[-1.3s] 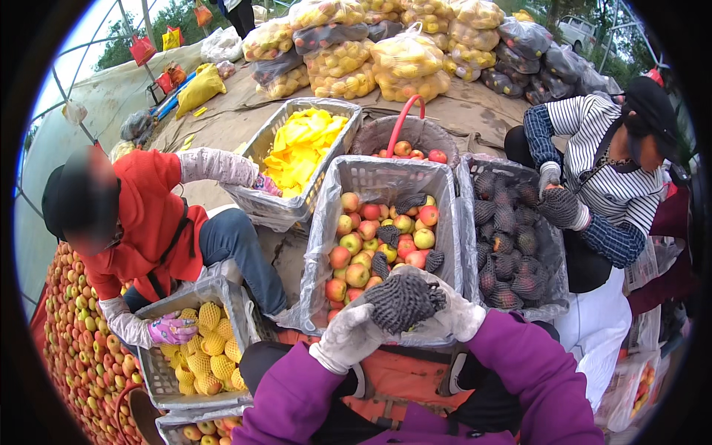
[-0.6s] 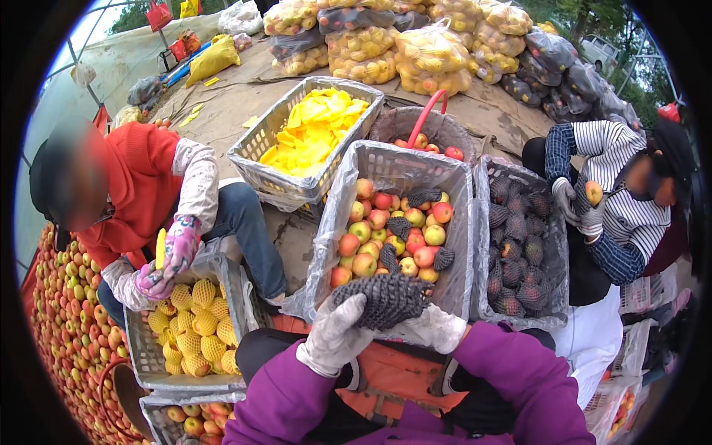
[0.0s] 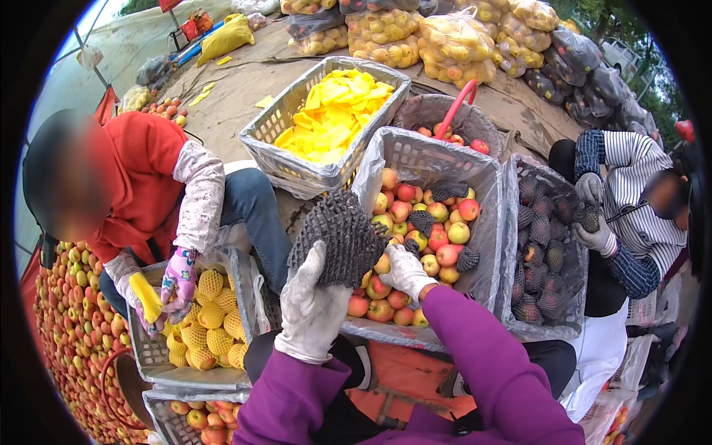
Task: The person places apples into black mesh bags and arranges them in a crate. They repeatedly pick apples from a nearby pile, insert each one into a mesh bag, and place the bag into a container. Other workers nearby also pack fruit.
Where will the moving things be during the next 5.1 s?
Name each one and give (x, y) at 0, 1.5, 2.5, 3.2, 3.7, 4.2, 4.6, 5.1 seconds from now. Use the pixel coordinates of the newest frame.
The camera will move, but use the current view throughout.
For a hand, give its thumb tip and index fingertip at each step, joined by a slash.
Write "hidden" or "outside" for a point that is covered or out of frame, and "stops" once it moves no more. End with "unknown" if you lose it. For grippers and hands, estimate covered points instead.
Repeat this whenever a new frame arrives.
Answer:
black foam mesh sleeve: (339, 239) (449, 349) (442, 307) (436, 314) (441, 315) (461, 321) (528, 287) hidden
red-yellow apple: hidden (418, 363) (438, 316) (435, 317) (440, 318) (460, 325) (528, 290) hidden
left hand: (338, 265)/(333, 234) (411, 363)/(440, 322) (417, 312)/(424, 271) (419, 294)/(432, 284) (451, 310)/(446, 294) (457, 300)/(461, 294) (451, 289)/(454, 274) (400, 266)/(401, 253)
right hand: (385, 276)/(384, 248) (470, 339)/(439, 322) (458, 334)/(484, 302) (436, 308)/(440, 293) (441, 311)/(455, 282) (441, 334)/(460, 299) (549, 274)/(537, 270) (471, 264)/(469, 254)

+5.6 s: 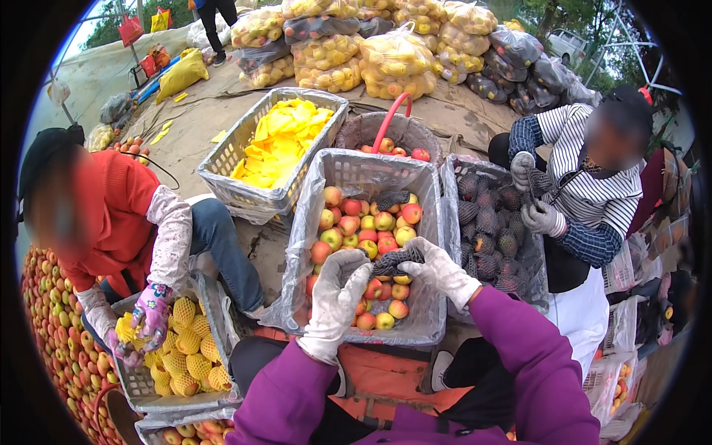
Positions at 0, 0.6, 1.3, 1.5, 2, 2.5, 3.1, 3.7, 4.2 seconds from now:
black foam mesh sleeve: (394, 263) (403, 283) (406, 314) (404, 313) (410, 317) (376, 315) (366, 294) (360, 296) (294, 263)
left hand: (365, 270)/(360, 256) (402, 313)/(404, 286) (411, 321)/(422, 304) (399, 320)/(410, 309) (405, 335)/(427, 312) (373, 326)/(393, 300) (375, 302)/(382, 281) (352, 287)/(372, 275) (291, 274)/(282, 250)
right hand: (401, 266)/(404, 254) (444, 258)/(419, 265) (410, 290)/(404, 287) (416, 288)/(405, 295) (440, 279)/(420, 275) (388, 339)/(377, 312) (404, 307)/(403, 288) (394, 316)/(397, 296) (359, 262)/(361, 250)

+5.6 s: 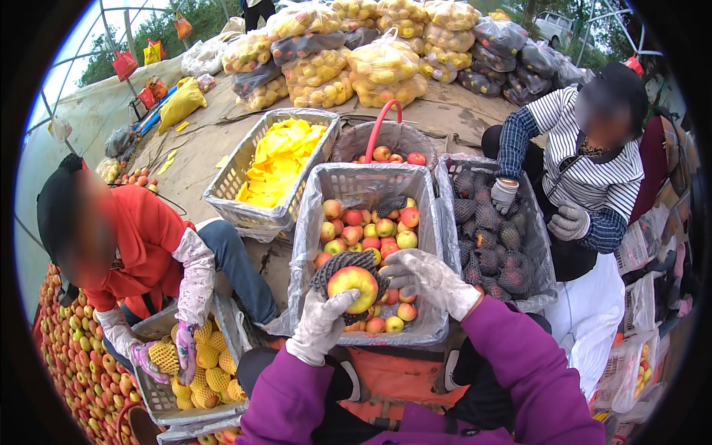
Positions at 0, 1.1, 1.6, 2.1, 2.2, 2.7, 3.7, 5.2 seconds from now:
black foam mesh sleeve: (347, 270) (363, 287) (374, 298) (381, 289) (375, 291) (384, 298) (507, 262) (504, 237)
yellow-red apple: (353, 289) (362, 293) (373, 301) (380, 291) (375, 293) (384, 300) (506, 263) (504, 238)
left hand: (355, 295)/(353, 261) (365, 297)/(354, 272) (356, 297)/(365, 275) (404, 313)/(362, 265) (381, 293)/(358, 272) (361, 287)/(368, 277) (426, 309)/(427, 294) (377, 287)/(378, 273)
right hand: (404, 254)/(389, 262) (385, 310)/(385, 301) (376, 305)/(375, 269) (389, 281)/(384, 267) (382, 291)/(381, 273) (399, 278)/(387, 272) (512, 258)/(517, 254) (500, 250)/(515, 223)

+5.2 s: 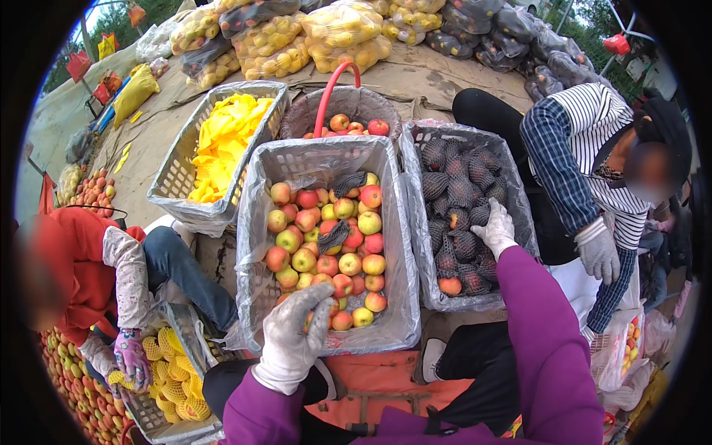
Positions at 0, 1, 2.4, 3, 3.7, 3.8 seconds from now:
black foam mesh sleeve: (333, 236) (318, 228) (367, 350) (354, 391) (285, 337) (282, 326)
left hand: (325, 306)/(325, 291) (252, 292)/(258, 279) (344, 334)/(348, 316) (335, 397)/(361, 357) (316, 339)/(339, 318) (307, 330)/(328, 310)
right hand: (477, 231)/(494, 200) (330, 230)/(329, 222) (372, 312)/(355, 303) (350, 340)/(327, 331) (279, 274)/(278, 243) (277, 272)/(280, 245)

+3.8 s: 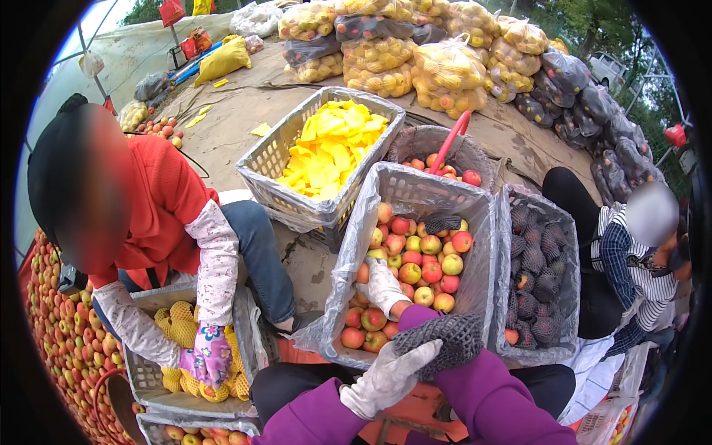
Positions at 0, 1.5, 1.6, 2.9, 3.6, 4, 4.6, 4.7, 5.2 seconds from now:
black foam mesh sleeve: (441, 342) (525, 383) (529, 392) (519, 370) (477, 356) (503, 358) (534, 314) (535, 309) hidden
red-orange apple: (365, 273) (444, 374) (442, 381) (456, 342) (433, 337) (455, 342) (516, 307) (516, 303) hidden
left hand: (431, 348)/(448, 334) (460, 390)/(472, 338) (466, 394)/(478, 343) (432, 331)/(461, 313) (423, 324)/(426, 314) (465, 345)/(471, 330) (474, 375)/(477, 364) (468, 383)/(474, 372) (460, 386)/(475, 368)
right hand: (360, 285)/(369, 261) (451, 367)/(438, 345) (460, 384)/(445, 361) (468, 339)/(470, 305) (448, 323)/(441, 316) (424, 360)/(461, 309) (523, 292)/(524, 296) (523, 285)/(531, 279) (451, 237)/(453, 229)

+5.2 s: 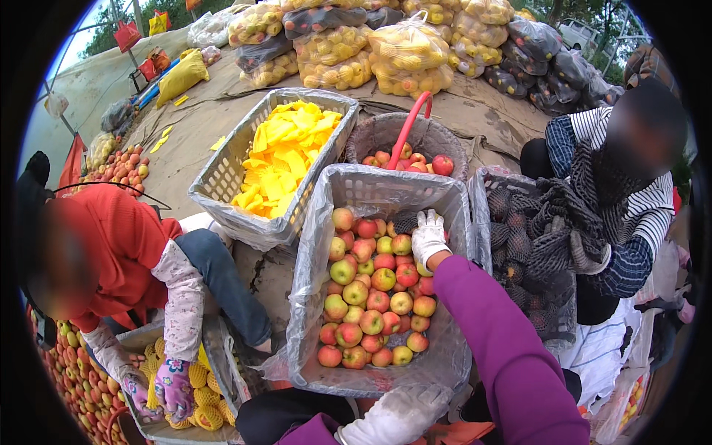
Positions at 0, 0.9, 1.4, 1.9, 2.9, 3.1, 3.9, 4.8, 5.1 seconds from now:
black foam mesh sleeve: (407, 221) (415, 416) (424, 423) (392, 416) (416, 404) (454, 402) (447, 423) (365, 402) (283, 386)
left hand: (435, 412)/(451, 392) (383, 378)/(383, 364) (416, 390)/(414, 378) (402, 388)/(405, 382) (391, 377)/(390, 371) (414, 405)/(420, 378) (418, 433)/(427, 395) (328, 419)/(365, 382) (280, 397)/(281, 345)
right hand: (418, 234)/(419, 225) (448, 402)/(426, 374) (433, 399)/(424, 382) (416, 404)/(412, 388) (447, 383)/(436, 376) (448, 379)/(438, 364) (438, 385)/(437, 379) (366, 390)/(352, 369) (346, 325)/(340, 306)

